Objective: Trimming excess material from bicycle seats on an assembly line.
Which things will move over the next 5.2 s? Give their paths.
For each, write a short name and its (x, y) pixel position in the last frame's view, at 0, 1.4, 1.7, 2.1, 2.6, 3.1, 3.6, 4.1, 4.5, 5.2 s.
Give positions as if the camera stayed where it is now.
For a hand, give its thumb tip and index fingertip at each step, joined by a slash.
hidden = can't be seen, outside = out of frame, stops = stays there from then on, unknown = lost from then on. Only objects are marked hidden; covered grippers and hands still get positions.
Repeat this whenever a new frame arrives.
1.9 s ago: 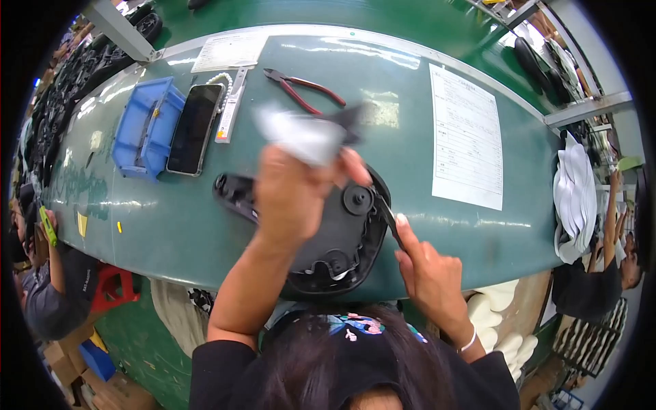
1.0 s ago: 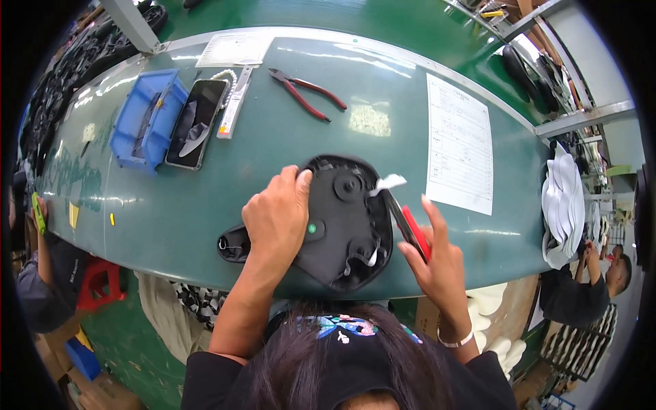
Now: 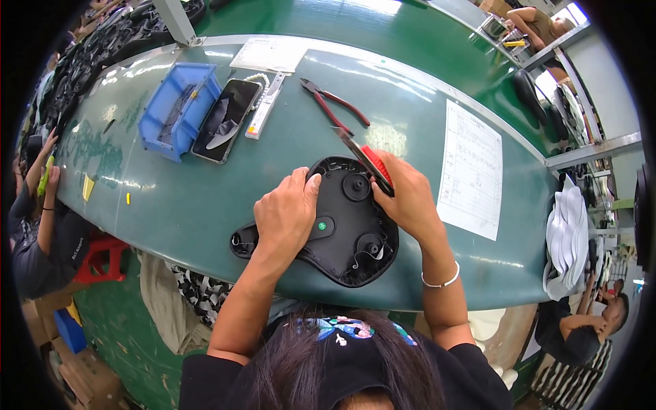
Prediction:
red utility knife: (373, 167) (408, 258) (413, 199) (408, 241) (416, 261) (454, 240) (448, 232) (464, 149) (476, 71) (487, 80)
black bicycle seat with green sticker: (330, 220) (334, 222) (364, 242) (349, 254) (349, 254) (351, 234) outside stops
thin black and white cover strip: hidden (354, 189) (347, 210) (246, 195) (382, 184) (330, 156) (281, 187) hidden hidden hidden
left hand: (316, 177)/(303, 172) (329, 138)/(330, 147) (299, 199)/(316, 214) (94, 151)/(115, 152) (385, 95)/(378, 136) (347, 175)/(338, 167) (289, 229)/(286, 222) (391, 188)/(381, 182) (422, 175)/(413, 176) (426, 181)/(418, 182)
right hand: (378, 183)/(374, 151) (420, 283)/(417, 248) (433, 209)/(412, 186) (426, 268)/(414, 233) (424, 285)/(429, 249) (458, 236)/(462, 226) (446, 233)/(449, 222) (453, 146)/(458, 141) (473, 61)/(478, 62) (489, 69)/(492, 73)

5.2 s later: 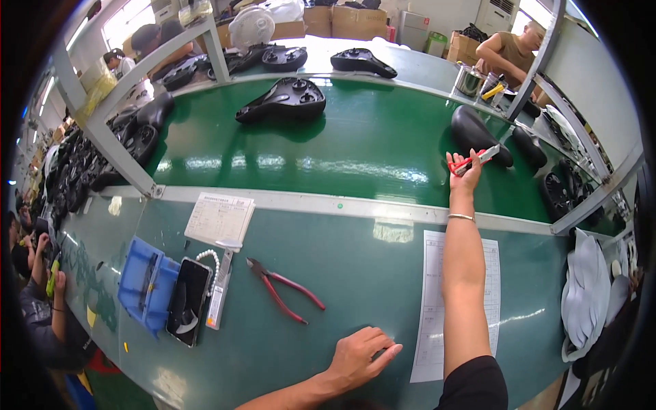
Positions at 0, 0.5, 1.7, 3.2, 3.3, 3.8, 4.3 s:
red utility knife: (472, 161) (467, 143) (462, 303) (355, 390) (341, 381) outside outside
black bicycle seat: (477, 133) (477, 133) (422, 244) (283, 405) (280, 407) outside outside
left hand: (397, 346)/(389, 346) (400, 347)/(391, 349) (350, 300)/(344, 293) (264, 409)/(248, 382) (261, 408)/(240, 380) (334, 403)/(319, 396) (268, 369)/(280, 380)
right hand: (471, 149)/(476, 149) (467, 129)/(473, 134) (437, 306)/(454, 276) (350, 399)/(367, 372) (337, 391)/(344, 366) outside outside

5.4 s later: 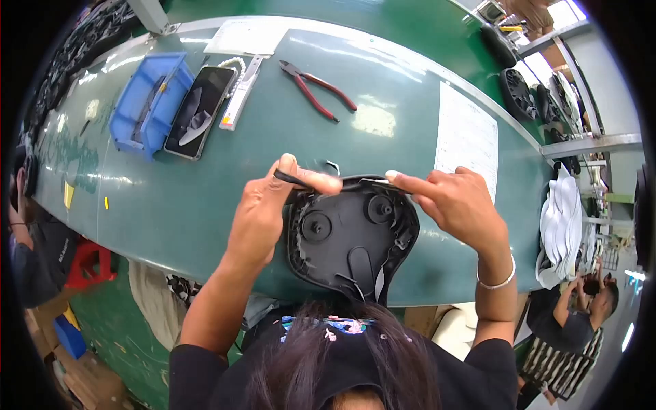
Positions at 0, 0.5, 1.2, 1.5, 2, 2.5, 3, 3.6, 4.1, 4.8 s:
red utility knife: (398, 186) (420, 241) (416, 278) (431, 258) (441, 252) (414, 262) (412, 301) (520, 198) (477, 81) (412, 236)
black bicycle seat: (352, 236) (349, 256) (349, 256) (349, 256) (356, 261) (347, 264) (351, 258) (354, 98) outside outside
black bicycle seat with green sticker: (518, 94) (518, 94) (518, 94) (518, 94) (518, 94) (518, 94) (518, 94) (518, 94) (518, 94) (446, 197)
long black and white cover strip: (297, 181) (326, 187) (360, 162) (320, 153) (242, 169) stops
short black and white cover strip: hidden hidden hidden hidden hidden hidden (276, 151) (347, 137) (390, 131) (390, 131)
left hand: (281, 149)/(319, 179) (267, 162)/(262, 162) (371, 125)/(366, 160) (322, 151)/(311, 162) (395, 229)/(373, 219) (380, 216)/(368, 222) (243, 143)/(251, 136) (310, 106)/(318, 125) (350, 140)/(347, 114) (319, 140)/(335, 139)
right hand: (423, 198)/(402, 175) (431, 263)/(417, 233) (413, 306)/(424, 269) (422, 272)/(440, 235) (433, 262)/(452, 231) (408, 286)/(411, 249) (418, 316)/(431, 287) (504, 187)/(513, 177) (468, 77)/(475, 75) (403, 248)/(407, 228)

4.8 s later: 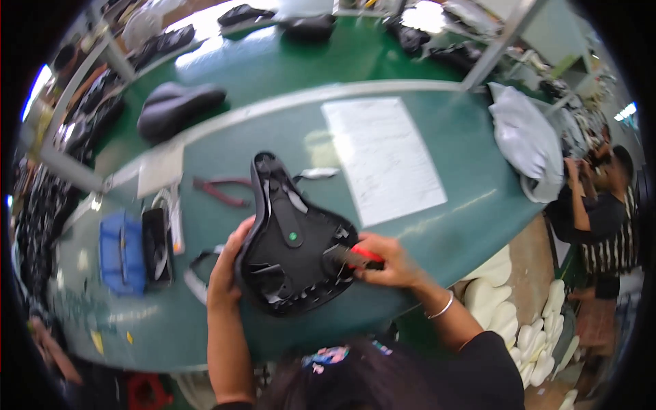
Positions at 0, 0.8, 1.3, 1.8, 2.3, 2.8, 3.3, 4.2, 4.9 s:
red utility knife: (361, 257) (352, 281) (350, 205) (348, 250) (339, 258) (334, 217) (354, 260) (354, 261) (276, 71)
black bicycle seat with green sticker: (292, 244) (268, 279) (265, 301) (272, 299) (267, 298) (281, 273) (279, 305) (288, 311) (145, 128)
long black and white cover strip: hidden (329, 266) (331, 256) (309, 245) (262, 234) (258, 236) (247, 266) (201, 238) (173, 258)
left hand: (233, 232)/(257, 217) (239, 253)/(245, 241) (231, 293)/(214, 283) (299, 251)/(288, 259) (261, 237)/(256, 226) (201, 233)/(229, 221) (205, 267)/(214, 250) (242, 243)/(218, 235) (293, 189)/(292, 187)
right hand: (358, 272)/(352, 254) (363, 298)/(349, 271) (338, 233)/(336, 192) (358, 263)/(335, 234) (350, 274)/(337, 241) (353, 226)/(326, 210) (378, 270)/(351, 246) (342, 288)/(361, 233) (261, 75)/(266, 65)

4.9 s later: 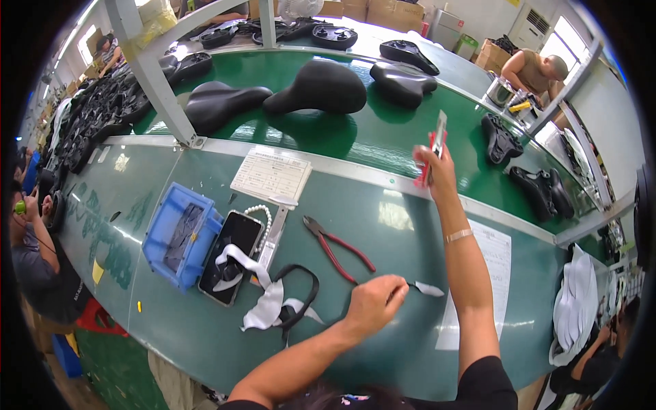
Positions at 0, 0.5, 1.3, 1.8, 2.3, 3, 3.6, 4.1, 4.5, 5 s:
red utility knife: (435, 152) (417, 119) (429, 356) (413, 350) (398, 352) (413, 365) (410, 339) (426, 328) (424, 369) (415, 377)
black bicycle seat: (402, 84) (392, 97) (342, 328) (336, 340) (330, 364) (341, 376) (352, 360) (369, 386) (362, 390) (362, 390)
long black and white cover strip: hidden hidden hidden hidden (383, 359) (385, 357) (387, 300) (342, 359) (312, 342) (379, 314)
left hand: (403, 290)/(402, 286) (403, 294)/(400, 291) (333, 293)/(333, 278) (349, 301)/(347, 291) (312, 338)/(307, 313) (389, 345)/(371, 350) (384, 307)/(373, 310) (308, 355)/(335, 366) (236, 325)/(254, 335) (367, 262)/(371, 279)
right hand: (421, 148)/(427, 137) (412, 105)/(421, 102) (408, 372)/(423, 348) (414, 366)/(410, 345) (394, 365)/(417, 339) (421, 373)/(430, 350) (410, 367)/(417, 340) (435, 337)/(414, 325) (442, 385)/(434, 365) (422, 401)/(425, 375)

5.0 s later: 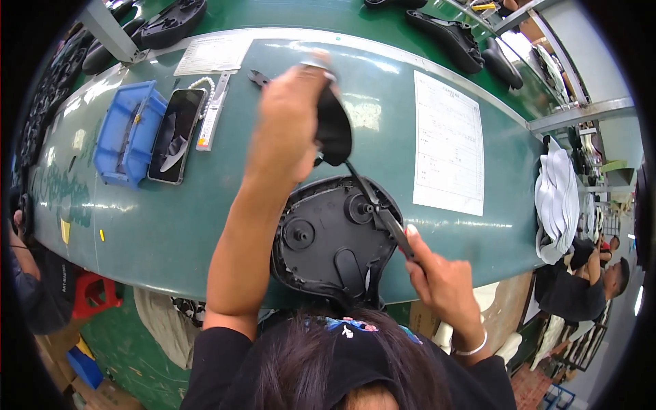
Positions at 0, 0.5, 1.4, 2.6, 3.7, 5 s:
red utility knife: (398, 235) (399, 220) (455, 153) outside (408, 220) (428, 261)
black bicycle seat: (333, 241) (333, 241) (348, 249) outside stops
black bicycle seat with green sticker: (448, 2) (448, 2) (448, 2) (448, 2) (370, 147) (337, 202)
long black and white cover strip: (333, 125) (310, 178) (224, 152) stops
left hand: (306, 57)/(315, 81) (286, 117)/(291, 153) (351, 212)/(326, 202) (362, 113)/(355, 119) (295, 135)/(295, 121) (321, 159)/(310, 161)
right hand: (413, 268)/(409, 230) (418, 248)/(407, 210) (438, 167)/(452, 140) (389, 6)/outside (400, 238)/(401, 223) (420, 270)/(418, 243)

